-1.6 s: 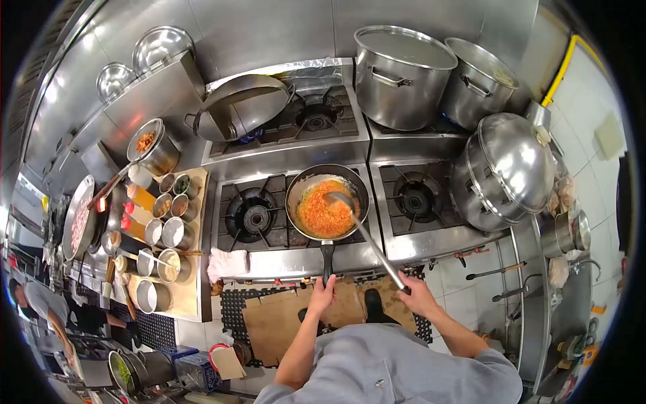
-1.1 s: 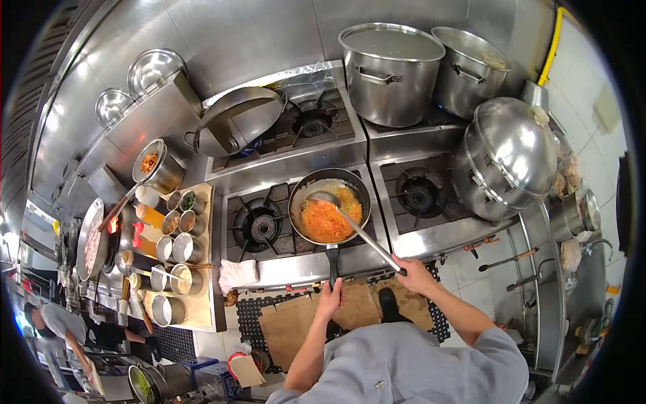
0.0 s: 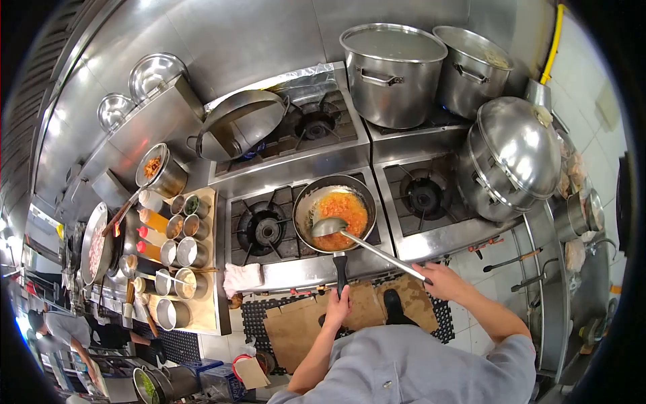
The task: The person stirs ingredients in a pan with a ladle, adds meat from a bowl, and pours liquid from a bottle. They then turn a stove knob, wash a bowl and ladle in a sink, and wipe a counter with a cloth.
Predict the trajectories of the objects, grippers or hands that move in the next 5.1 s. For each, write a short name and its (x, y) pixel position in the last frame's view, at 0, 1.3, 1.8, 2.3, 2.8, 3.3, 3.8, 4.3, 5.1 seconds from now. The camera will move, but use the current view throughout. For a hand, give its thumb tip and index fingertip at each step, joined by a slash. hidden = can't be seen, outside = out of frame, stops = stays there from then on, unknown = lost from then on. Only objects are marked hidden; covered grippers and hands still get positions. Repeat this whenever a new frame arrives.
long steel ladle: (371, 248) (388, 229) (389, 230) (376, 246) (357, 250) (367, 244) (369, 233) (353, 260) (366, 266)
right hand: (428, 281)/(414, 263) (427, 289)/(425, 268) (425, 280)/(422, 257) (401, 298)/(402, 275) (399, 296)/(395, 275) (410, 291)/(404, 270) (402, 277)/(397, 255) (401, 305)/(394, 283) (411, 311)/(406, 288)

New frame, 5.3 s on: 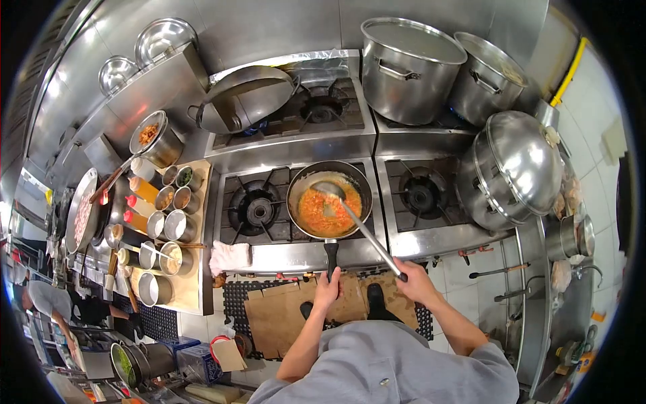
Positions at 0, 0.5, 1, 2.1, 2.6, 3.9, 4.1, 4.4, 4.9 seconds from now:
long steel ladle: (364, 229) (356, 251) (377, 240) hidden (343, 248) (389, 198) (395, 197) stops
small steel meat bowl: hidden hidden hidden outside hidden (315, 185) (328, 178) (333, 175) (341, 168)
right hand: (399, 278)/(395, 258) (398, 300)/(393, 276) (409, 288)/(406, 266) unknown

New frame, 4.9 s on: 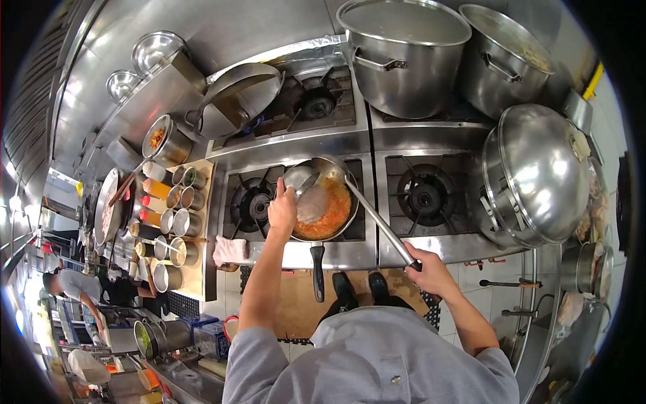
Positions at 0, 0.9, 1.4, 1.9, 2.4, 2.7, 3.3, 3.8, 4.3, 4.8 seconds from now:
long steel ladle: (370, 210) (386, 213) (364, 222) (376, 240) (376, 240) (376, 240) (376, 240) (342, 230) (350, 228) (349, 246)
small steel meat bowl: (300, 185) (284, 182) (260, 196) (336, 242) (551, 362) (561, 359) hidden hidden hidden hidden
left hand: (290, 198)/(290, 194) (262, 201)/(262, 196) (252, 220)/(251, 216) (319, 254)/(316, 247) (453, 350)/(455, 346) (430, 325)/(425, 321) (314, 281)/(308, 279) (314, 264)/(313, 264) stops
right hand: (409, 270)/(406, 243) (428, 264)/(420, 238) (387, 263)/(385, 242) (371, 277)/(370, 273) (526, 371)/(525, 372) (545, 379)/(543, 383) (444, 285)/(443, 276) (380, 285)/(376, 256) (382, 275)/(378, 252) (388, 290)/(384, 267)

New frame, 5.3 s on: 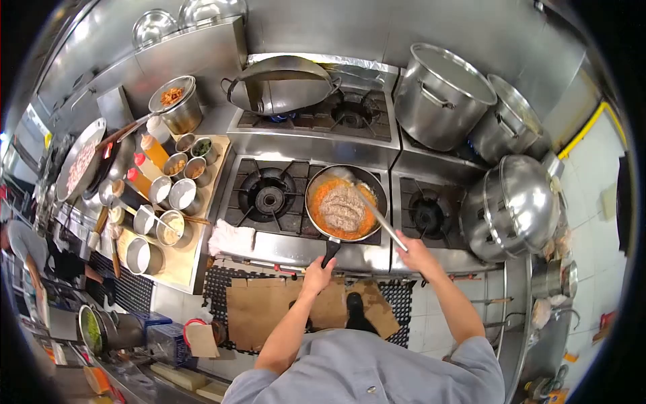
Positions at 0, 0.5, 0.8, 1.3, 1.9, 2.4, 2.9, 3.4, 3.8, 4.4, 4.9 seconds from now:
long steel ladle: (381, 219) (399, 244) (393, 226) (392, 213) (385, 250) (387, 235) (395, 237) (383, 229) (385, 226) (393, 224) (387, 216)
left hand: (334, 260)/(327, 262) (340, 259)/(337, 263) (344, 260)/(341, 264) (344, 259)/(341, 262) (345, 258)/(343, 264) (346, 258)/(342, 265) (347, 258)/(343, 267) (347, 258)/(343, 266) (347, 259)/(343, 266) (347, 258)/(344, 265) (343, 259)/(338, 266)
right hand: (400, 251)/(399, 232) (441, 275)/(432, 254) (417, 272)/(417, 251) (410, 255)/(411, 234) (420, 286)/(416, 264) (408, 275)/(409, 255) (414, 282)/(417, 262) (406, 272)/(405, 251) (423, 258)/(415, 236) (416, 271)/(415, 250) (403, 255)/(405, 235)

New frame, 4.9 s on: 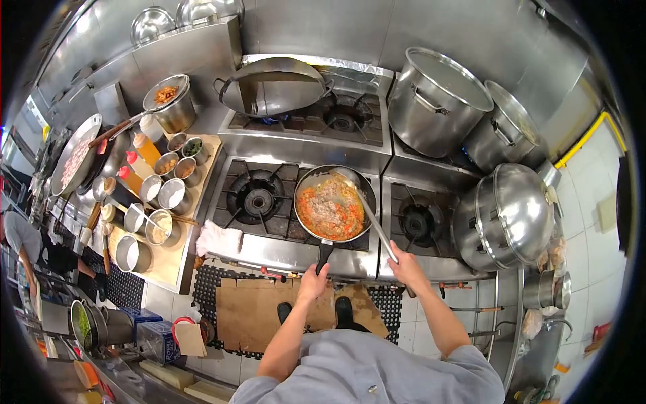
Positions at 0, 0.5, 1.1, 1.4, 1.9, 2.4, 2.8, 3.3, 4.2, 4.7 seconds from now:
long steel ladle: (374, 222) (371, 249) (362, 246) (371, 222) (382, 254) (378, 246) (375, 215) (384, 255) (379, 228) (395, 221)
right hand: (388, 263)/(392, 243) (410, 290)/(406, 267) (381, 290)/(386, 270) (388, 255)/(388, 233) (422, 288)/(414, 267) (391, 292)/(396, 274) (394, 255)/(395, 233) (425, 289)/(418, 267) (430, 250)/(411, 236) (435, 253)/(424, 231)

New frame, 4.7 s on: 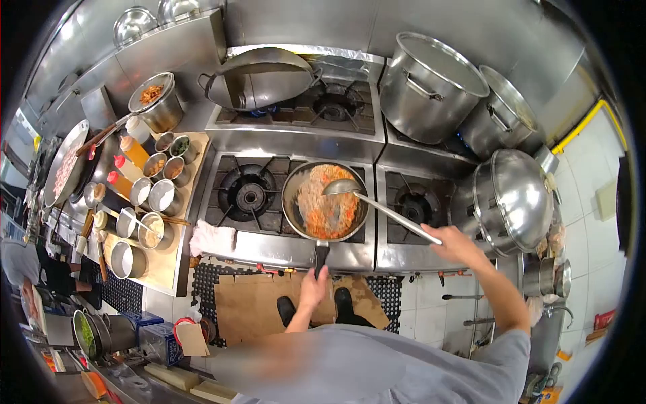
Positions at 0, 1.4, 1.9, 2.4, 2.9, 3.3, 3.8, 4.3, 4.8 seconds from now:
long steel ladle: (391, 213) (378, 233) (372, 243) (364, 209) (372, 244) (367, 223) (364, 210) (387, 237) (381, 219)
right hand: (434, 245)/(422, 222) (413, 271)/(407, 249) (384, 293)/(388, 271) (385, 246)/(383, 224) (409, 281)/(403, 258) (388, 267)/(389, 245) (385, 248)/(385, 226) (433, 270)/(423, 247) (404, 271)/(403, 249)

